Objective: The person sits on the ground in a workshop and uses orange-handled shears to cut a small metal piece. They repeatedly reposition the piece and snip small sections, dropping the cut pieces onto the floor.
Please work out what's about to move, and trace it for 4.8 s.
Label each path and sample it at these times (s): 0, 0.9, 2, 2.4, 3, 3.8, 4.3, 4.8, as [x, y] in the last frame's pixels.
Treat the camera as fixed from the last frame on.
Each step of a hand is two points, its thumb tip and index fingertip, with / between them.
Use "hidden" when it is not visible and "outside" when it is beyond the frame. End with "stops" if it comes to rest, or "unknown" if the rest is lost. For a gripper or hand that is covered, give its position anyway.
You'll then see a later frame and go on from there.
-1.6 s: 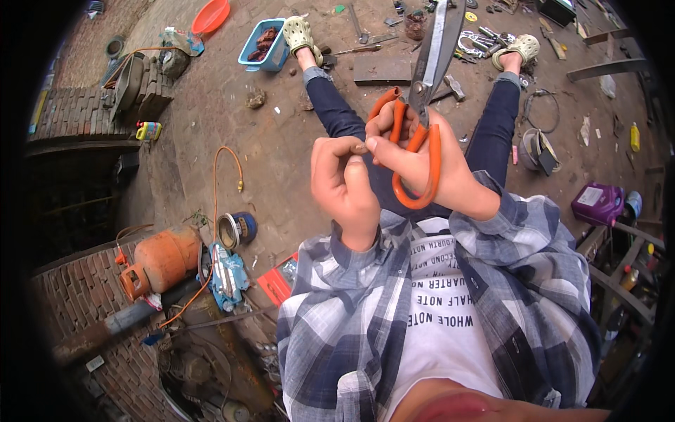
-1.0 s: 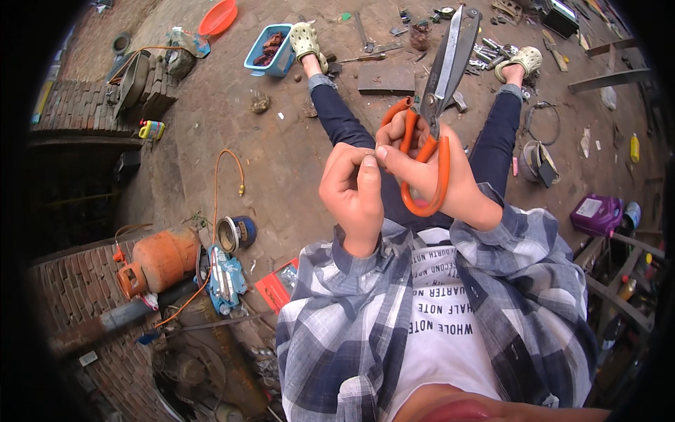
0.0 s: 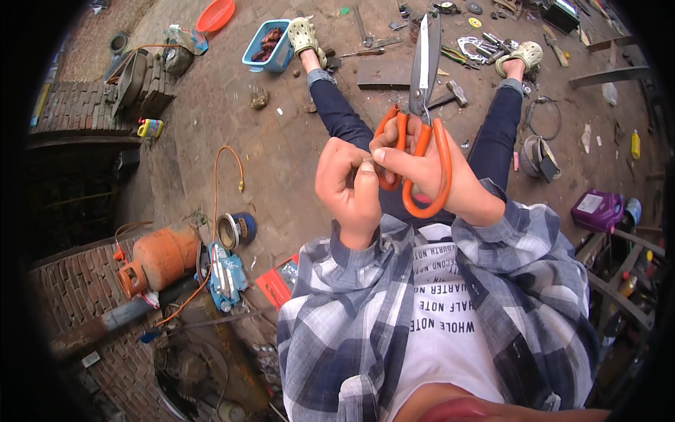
orange-handled shears: [419, 101] [435, 101] [414, 125] [388, 146] [387, 147] [387, 137] [367, 158] [363, 148]
small metal piece: [370, 157] [374, 143] [361, 146] [351, 152] [352, 151] [341, 150] [333, 168] [331, 155]
left hand: [366, 165]/[365, 172] [373, 147]/[373, 136] [360, 154]/[358, 149] [348, 154]/[345, 153] [348, 155]/[346, 162] [335, 158]/[335, 155] [331, 169]/[327, 169] [331, 157]/[330, 160]
right hand: [378, 153]/[382, 152] [386, 139]/[394, 133] [385, 164]/[401, 125] [388, 179]/[407, 129] [384, 169]/[410, 133] [372, 170]/[392, 139] [361, 185]/[381, 135] [359, 176]/[379, 134]

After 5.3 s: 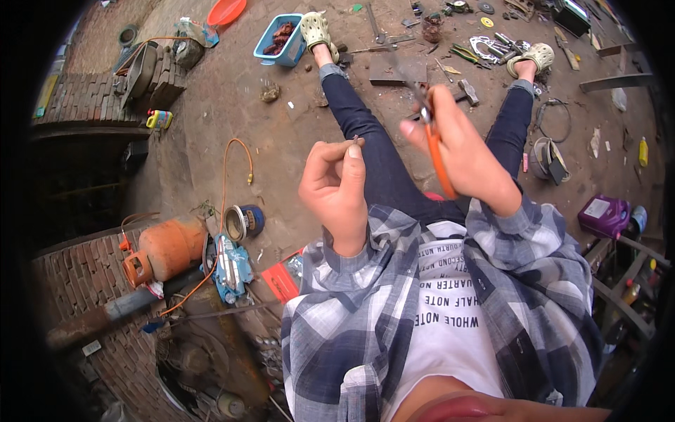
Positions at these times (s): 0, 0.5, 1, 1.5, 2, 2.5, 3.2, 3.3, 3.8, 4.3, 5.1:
orange-handled shears: [426, 114] [396, 147] [427, 117] [439, 92] [443, 86] [453, 105] [493, 162] [495, 160] [516, 149] [513, 96] [466, 32]
small metal piece: [359, 141] [360, 149] [351, 163] [378, 149] [393, 148] [406, 150] [464, 184] [463, 182] [418, 162] [397, 114] [357, 62]
left hand: [353, 146]/[355, 147] [358, 150]/[356, 150] [347, 169]/[346, 165] [373, 157]/[375, 157] [383, 157]/[390, 149] [400, 160]/[400, 156] [460, 186]/[450, 189] [456, 185]/[447, 188] [429, 168]/[433, 143] [400, 113]/[406, 96] [355, 59]/[358, 54]
right hand: [401, 126]/[428, 108] [394, 174]/[413, 135] [413, 136]/[440, 118] [401, 134]/[404, 121] [404, 138]/[409, 125] [418, 149]/[427, 131] [469, 180]/[473, 172] [470, 176]/[476, 168] [491, 157]/[495, 159] [490, 90]/[495, 99] [453, 31]/[457, 34]

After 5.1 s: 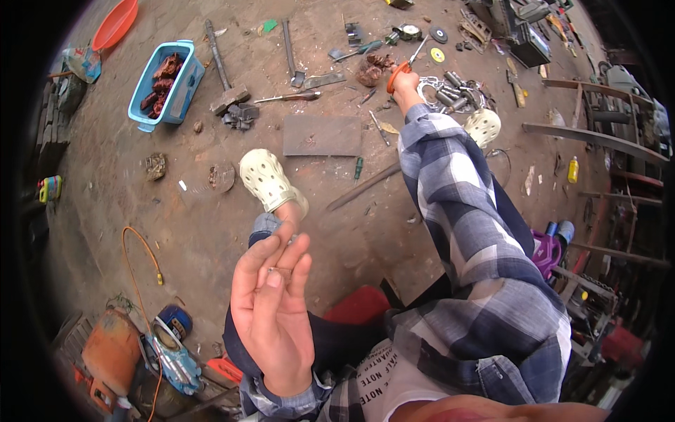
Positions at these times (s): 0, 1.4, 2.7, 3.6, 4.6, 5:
orange-handled shears: [407, 65] [461, 290] [474, 325] [452, 328] [404, 331] [462, 327]
small metal piece: [276, 271] [413, 313] [427, 349] [414, 356] [378, 345] [395, 349]
left hand: [273, 275]/[270, 233] [406, 332]/[426, 269] [415, 355]/[423, 341] [410, 364]/[418, 344] [369, 353]/[367, 332] [382, 349]/[380, 334]
right hand: [390, 63]/[394, 66] [415, 307]/[437, 290] [441, 353]/[433, 337] [427, 356]/[416, 348] [388, 352]/[425, 322] [417, 363]/[408, 346]

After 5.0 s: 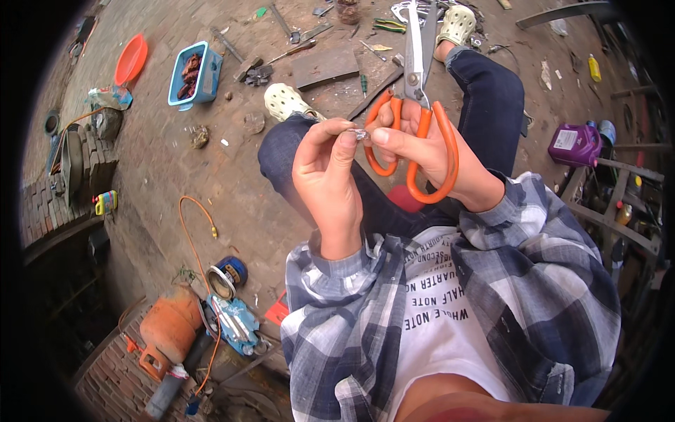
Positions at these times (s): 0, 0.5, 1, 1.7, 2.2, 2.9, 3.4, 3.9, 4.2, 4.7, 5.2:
orange-handled shears: [415, 92] [426, 90] [387, 137] [375, 134] [363, 118] [355, 105] [358, 108] [366, 89] [365, 79] [374, 64] [392, 72]
small metal piece: [360, 134] [357, 129] [338, 145] [324, 134] [312, 118] [301, 105] [309, 109] [318, 106] [329, 108] [332, 109] [335, 112]
left hand: [347, 136]/[342, 123] [356, 140]/[344, 120] [336, 157]/[320, 133] [320, 146]/[307, 124] [308, 125]/[302, 109] [298, 110]/[295, 97] [307, 112]/[300, 99] [311, 112]/[304, 100] [327, 116]/[317, 103] [332, 117]/[323, 105] [334, 119]/[325, 108]
right hand: [378, 133]/[381, 139] [371, 135]/[387, 118] [381, 179]/[399, 114] [370, 167]/[393, 114] [360, 152]/[382, 98] [352, 137]/[375, 86] [356, 137]/[378, 87] [347, 124]/[366, 103] [339, 114]/[359, 94] [344, 110]/[350, 99] [350, 109]/[356, 103]

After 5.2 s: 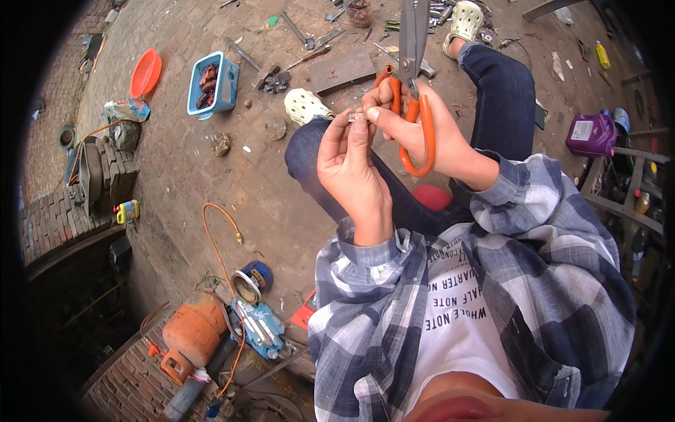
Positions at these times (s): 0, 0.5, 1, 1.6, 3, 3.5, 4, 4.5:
orange-handled shears: [409, 74] [439, 72] [427, 88] [436, 64] [410, 115] stops
small metal piece: [358, 115] [370, 125] [374, 124] [384, 117] [367, 143] [361, 141] stops
left hand: [357, 122]/[348, 111] [366, 130]/[360, 109] [379, 130]/[367, 111] [369, 128]/[379, 117] [366, 150]/[359, 140] [362, 147]/[357, 141] [356, 147]/[353, 138] [353, 151]/[353, 141]
right hand: [372, 111]/[377, 105] [393, 111]/[408, 102] [384, 124]/[398, 105] [394, 104]/[401, 101] [407, 139]/[420, 86] [407, 142]/[418, 88] [412, 134]/[421, 80] [412, 137]/[422, 86]

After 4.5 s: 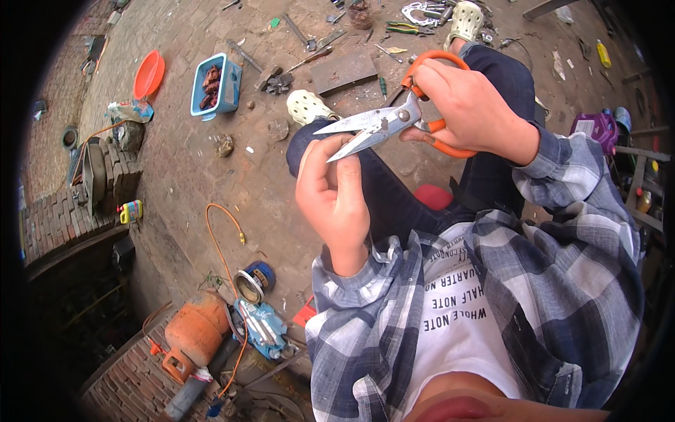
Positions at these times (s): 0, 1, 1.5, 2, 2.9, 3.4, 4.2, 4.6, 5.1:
orange-handled shears: [406, 115] [413, 82] [402, 120] [400, 121] [408, 105] [405, 75] [407, 77] [394, 131] [387, 132]
small metal piece: [353, 142] [374, 136] [367, 133] [364, 137] [362, 135] [366, 129] [370, 133] [362, 141] [358, 144]
left hand: [349, 151]/[349, 142] [365, 144]/[367, 152] [359, 147]/[354, 148] [359, 148]/[352, 151] [352, 142]/[354, 149] [362, 138]/[362, 139] [380, 135]/[375, 135] [362, 147]/[357, 141] [361, 149]/[360, 142]
right hand: [408, 138]/[418, 86] [391, 105]/[421, 103] [399, 154]/[411, 97] [397, 154]/[410, 96] [389, 137]/[421, 122] [377, 130]/[382, 120] [376, 128]/[380, 112] [395, 152]/[403, 107] [393, 154]/[404, 112]

